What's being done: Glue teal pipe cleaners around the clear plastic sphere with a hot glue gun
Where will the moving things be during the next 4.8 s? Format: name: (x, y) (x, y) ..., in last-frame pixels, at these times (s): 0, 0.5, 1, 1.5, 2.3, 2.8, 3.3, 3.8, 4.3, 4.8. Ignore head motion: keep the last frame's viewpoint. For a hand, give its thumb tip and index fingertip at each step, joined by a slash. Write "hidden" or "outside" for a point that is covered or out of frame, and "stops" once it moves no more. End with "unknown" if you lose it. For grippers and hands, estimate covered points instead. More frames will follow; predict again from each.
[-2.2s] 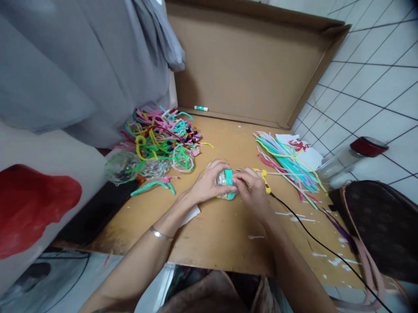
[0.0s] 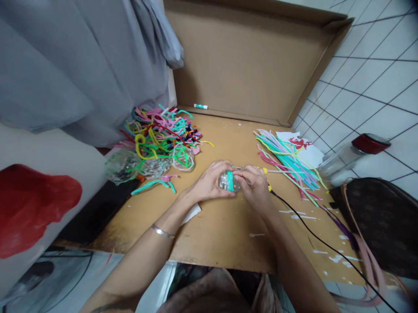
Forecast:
red-handled scissors: hidden hidden hidden hidden (252, 186) (240, 209) (240, 211) (252, 181) (245, 175) (244, 178)
right hand: (226, 176)/(221, 178) (226, 177)/(220, 177) (226, 178)/(222, 178) (225, 177)/(222, 178) (246, 194)/(245, 193) (242, 195)/(235, 196) (240, 216)/(229, 209) (239, 186)/(239, 174) (235, 177)/(233, 171) (233, 183)/(232, 170)

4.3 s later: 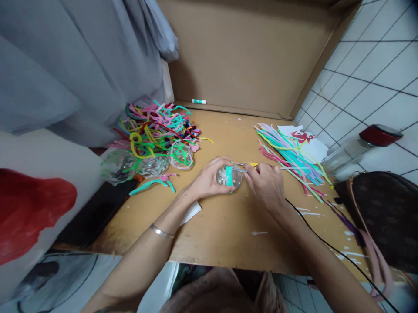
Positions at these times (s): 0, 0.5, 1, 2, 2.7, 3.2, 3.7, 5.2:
red-handled scissors: (247, 172) (246, 175) (244, 175) (251, 175) (247, 180) stops
right hand: (236, 174)/(234, 168) (234, 180)/(233, 166) (235, 179)/(231, 167) (241, 182)/(237, 162) (239, 185)/(233, 175) (240, 181)/(232, 175) stops

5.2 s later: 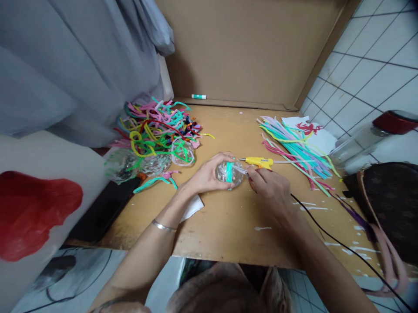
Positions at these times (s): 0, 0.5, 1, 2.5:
red-handled scissors: (248, 175) (247, 174) (251, 175) (252, 214)
right hand: (243, 177)/(236, 171) (244, 177)/(235, 170) (244, 177)/(238, 170) (249, 215)/(243, 211)

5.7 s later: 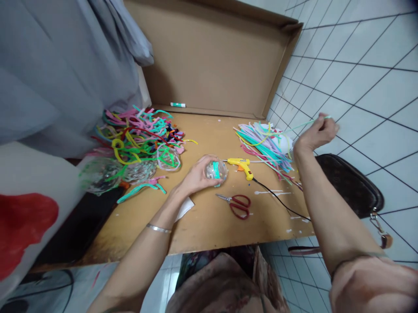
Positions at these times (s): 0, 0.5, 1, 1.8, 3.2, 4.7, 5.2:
pale green pipe cleaner: (302, 126) (305, 117) (302, 135) (295, 180) hidden hidden hidden
right hand: (317, 121)/(305, 118) (331, 99)/(315, 95) unknown

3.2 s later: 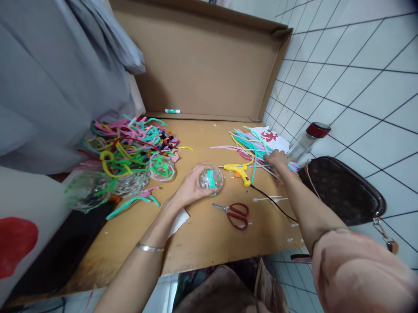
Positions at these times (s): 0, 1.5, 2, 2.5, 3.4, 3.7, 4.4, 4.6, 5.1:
mint green pipe cleaner: hidden hidden hidden (277, 62) (226, 212) (239, 165) hidden hidden hidden
right hand: (255, 156)/(263, 154) (259, 168)/(260, 165) (269, 148)/(272, 150) (277, 104)/(268, 95) (228, 239)/(216, 245) (239, 195)/(224, 189) (261, 156)/(267, 155) (263, 158)/(265, 153) (267, 164)/(265, 158)

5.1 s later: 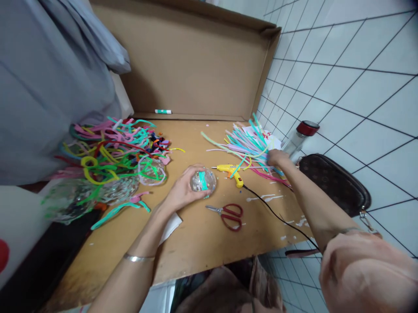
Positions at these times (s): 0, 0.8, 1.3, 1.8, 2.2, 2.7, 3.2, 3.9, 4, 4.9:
teal pipe cleaner: hidden (256, 145) (278, 113) (255, 113) (238, 127) (247, 182) (230, 194) (234, 198) (232, 190) (186, 213)
bunch of straight pastel pipe cleaners: (253, 147) (241, 151) stops
right hand: (259, 163)/(258, 156) (249, 150)/(250, 149) (270, 118)/(267, 119) (253, 112)/(252, 106) (231, 109)/(229, 107) (224, 174)/(230, 140) (211, 177)/(207, 177) (215, 182)/(207, 183) (218, 185)/(206, 181) (185, 226)/(174, 226)

